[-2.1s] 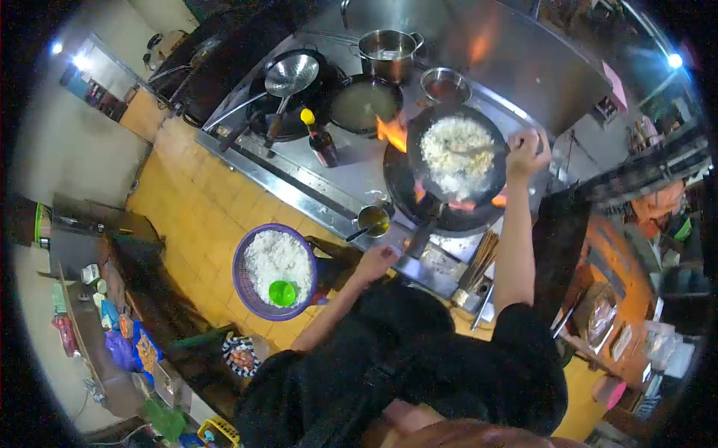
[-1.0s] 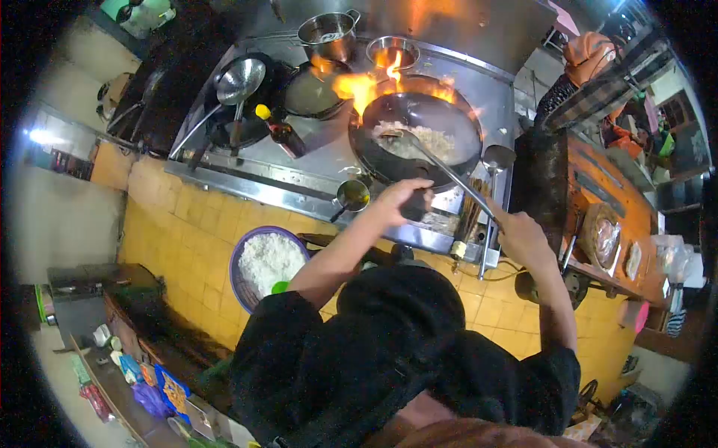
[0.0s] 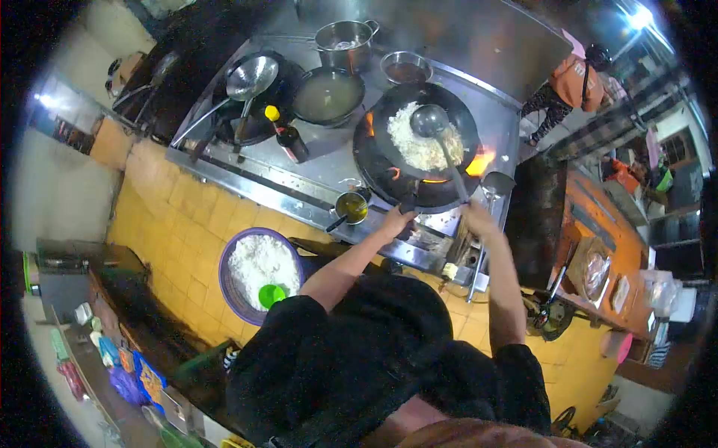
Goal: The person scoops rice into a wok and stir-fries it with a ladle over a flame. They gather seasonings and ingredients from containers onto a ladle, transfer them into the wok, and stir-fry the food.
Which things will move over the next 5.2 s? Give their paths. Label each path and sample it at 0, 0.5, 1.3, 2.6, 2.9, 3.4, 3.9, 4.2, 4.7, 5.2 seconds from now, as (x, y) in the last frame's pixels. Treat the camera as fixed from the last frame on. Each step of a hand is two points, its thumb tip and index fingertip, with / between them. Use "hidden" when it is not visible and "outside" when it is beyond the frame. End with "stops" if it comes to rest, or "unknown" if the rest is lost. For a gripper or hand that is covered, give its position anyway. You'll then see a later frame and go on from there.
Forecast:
black wok: (424, 132) (423, 134) (424, 132) (423, 165) (420, 169) (420, 149) (427, 133) (426, 133) (426, 131) (426, 153)
long metal ladle: (447, 155) (438, 134) (447, 130) (450, 193) (450, 203) (480, 189) (449, 141) (457, 142) (446, 166) (440, 204)
left hand: (417, 211)/(414, 210) (404, 218)/(398, 219) (406, 221)/(401, 222) (448, 212)/(446, 215) (435, 255)/(434, 267) (416, 221)/(414, 228) (415, 208)/(413, 212) (415, 208)/(412, 214) (416, 202)/(416, 209) (410, 208)/(408, 216)
right hand: (467, 200)/(466, 203) (492, 74)/(484, 89) (480, 108)/(473, 118) (505, 254)/(497, 223) (495, 271)/(486, 238) (498, 259)/(505, 232) (487, 149)/(477, 148) (498, 90)/(490, 97) (454, 191)/(449, 188) (486, 274)/(478, 239)

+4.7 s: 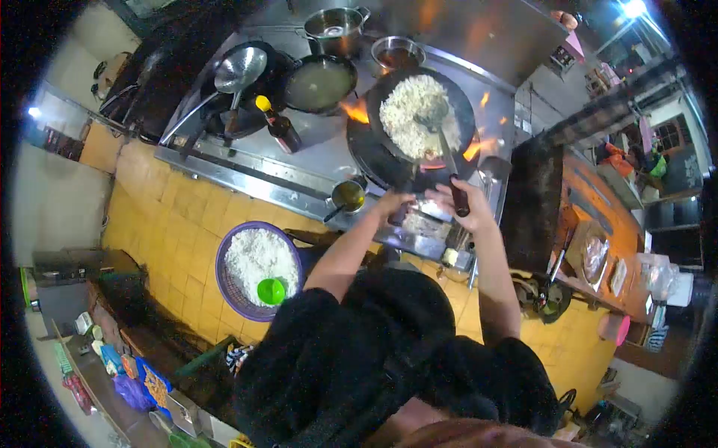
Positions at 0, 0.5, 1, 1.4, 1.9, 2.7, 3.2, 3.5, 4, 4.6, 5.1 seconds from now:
black wok: (421, 116) (422, 138) (414, 147) (417, 143) (416, 140) (418, 120) (423, 117) (423, 117) (423, 117) hidden hidden
long metal ladle: (445, 151) (441, 190) (444, 189) (449, 189) (448, 189) (471, 166) (440, 195) (472, 260) (469, 438) outside outside
left hand: (414, 189)/(415, 195) (410, 195)/(408, 203) (424, 240)/(420, 250) (430, 244)/(428, 252) (432, 214)/(427, 225) (414, 199)/(409, 201) (391, 244)/(389, 244) (448, 281)/(447, 290) (438, 435)/(437, 433) outside outside
right hand: (454, 176)/(448, 174) (490, 260)/(481, 225) (473, 264)/(470, 232) (474, 254)/(473, 227) (478, 254)/(472, 228) (475, 218)/(481, 194) (440, 226)/(434, 231) (454, 314)/(461, 295) outside outside outside

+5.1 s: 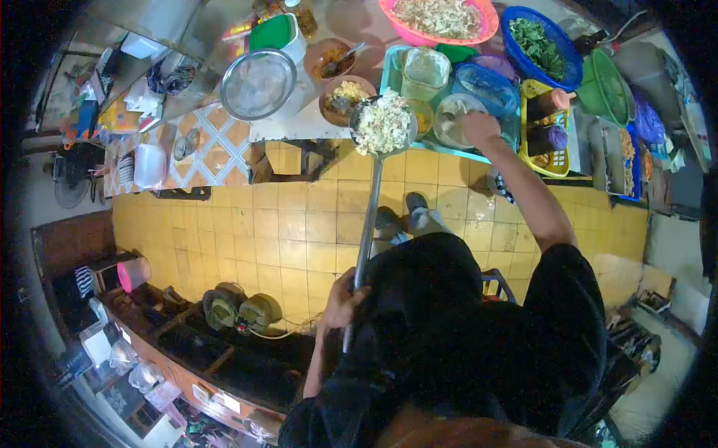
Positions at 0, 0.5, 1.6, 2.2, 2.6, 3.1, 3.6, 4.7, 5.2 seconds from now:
long metal ladle: (372, 202) (397, 193) (407, 192) (402, 193) (402, 193) (404, 190) stops
small seasoning spoon: (454, 114) (457, 115) (458, 115) (461, 123) (459, 130) (449, 122) (459, 121) (463, 138) (464, 138)
left hand: (366, 288)/(366, 274) (392, 278)/(390, 265) (406, 279)/(401, 264) (401, 278)/(398, 267) (402, 278)/(399, 265) stops
right hand: (468, 120)/(470, 117) (473, 124)/(476, 123) (476, 130)/(471, 129) (483, 128)/(479, 125) (478, 127)/(472, 125) (482, 116)/(474, 115) (480, 135)/(476, 135) (484, 132)/(480, 131) (488, 131)/(483, 131)

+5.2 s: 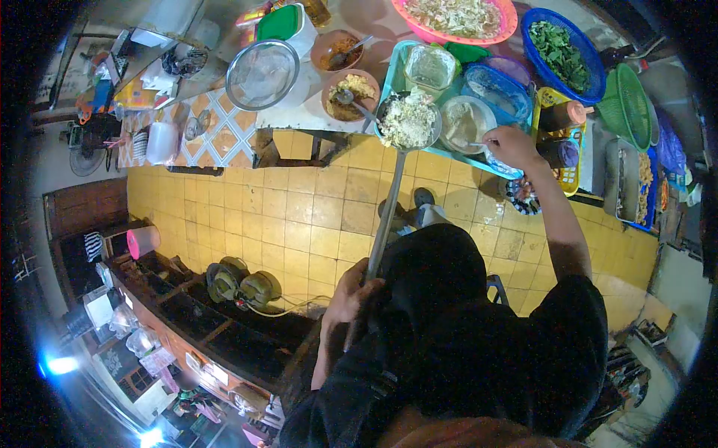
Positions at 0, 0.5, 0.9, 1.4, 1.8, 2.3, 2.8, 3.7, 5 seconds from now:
long metal ladle: (394, 193) (400, 192) (428, 191) (443, 194) (441, 198) (485, 169) (514, 136) (500, 154) (537, 146)
small seasoning spoon: (470, 143) (461, 131) hidden hidden hidden (471, 117) stops
sauce bottle with purple cap: (559, 152) (559, 152) (560, 147) (573, 128) (578, 153) (557, 150) stops
sauce bottle with pink cap: (562, 116) (562, 116) (562, 116) (562, 116) (562, 116) (562, 116) (568, 112) (577, 82) (600, 87)
left hand: (379, 279)/(381, 268) (379, 282)/(381, 266) (383, 279)/(387, 266) (401, 268)/(401, 258) (398, 268)/(398, 260) (435, 243)/(435, 236) (485, 223)/(486, 205) (470, 232)/(470, 218) (527, 226)/(524, 207)
right hand: (491, 140)/(487, 139) (490, 134)/(484, 117) (545, 139)/(564, 138) (552, 123)/(540, 101) (558, 141)/(552, 114) (548, 152)/(572, 140) (558, 116)/(576, 100) (571, 96)/(580, 60) (587, 88)/(578, 67)

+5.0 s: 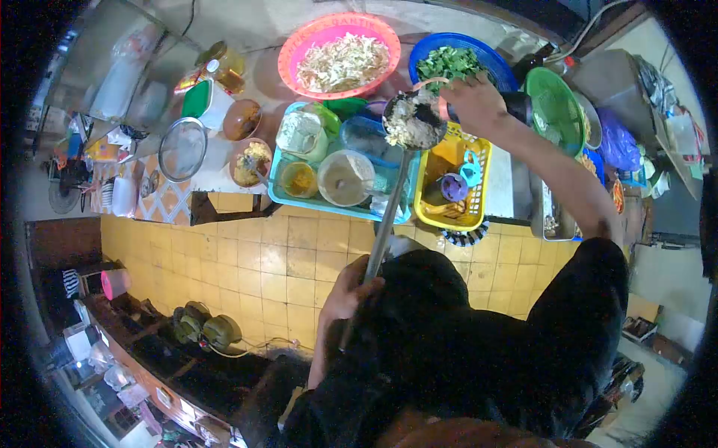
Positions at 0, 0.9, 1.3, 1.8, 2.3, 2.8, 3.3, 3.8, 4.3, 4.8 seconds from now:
long metal ladle: (394, 196) (481, 268) (558, 240) (587, 234) (596, 230) stops
sauce bottle with pink cap: (488, 108) (455, 140) stops
left hand: (381, 278)/(383, 259) (485, 338)/(474, 332) (556, 313)/(550, 309) (592, 282)/(585, 278) (595, 274)/(591, 270) stops
right hand: (465, 114)/(451, 93) (530, 175)/(531, 159) (596, 204)/(597, 200) (589, 186)/(597, 174) (592, 189)/(594, 182) (611, 183)/(611, 173) (610, 183)/(608, 176) (611, 177)/(608, 170) (613, 171)/(612, 166) (589, 190)/(587, 184)

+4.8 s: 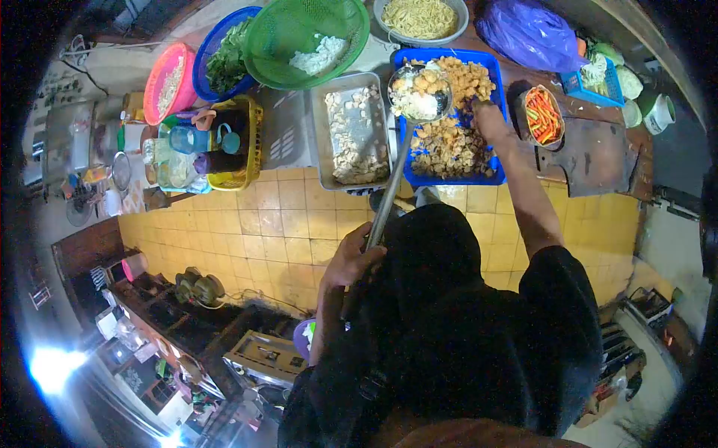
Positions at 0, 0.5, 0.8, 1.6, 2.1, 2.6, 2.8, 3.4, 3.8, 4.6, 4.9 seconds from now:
long metal ladle: (397, 175) (406, 173) (404, 174) (372, 178) (380, 181) (406, 185) (406, 186) (402, 190) (390, 177) (397, 178) (385, 175)
left hand: (384, 247)/(383, 235) (390, 242)/(390, 228) (389, 245)/(389, 231) (364, 245)/(360, 238) (365, 251)/(363, 241) (379, 253)/(378, 244) (380, 255)/(380, 246) (382, 253)/(380, 246) (375, 247)/(374, 240) (380, 253)/(379, 245) (367, 265)/(366, 255)
right hand: (476, 109)/(473, 101) (449, 76)/(449, 75) (444, 79)/(442, 70) (464, 158)/(473, 141) (457, 153)/(458, 142) (453, 120)/(445, 94) (459, 118)/(451, 94) (462, 109)/(462, 94) (433, 155)/(428, 149) (465, 108)/(465, 93) (458, 165)/(462, 155)

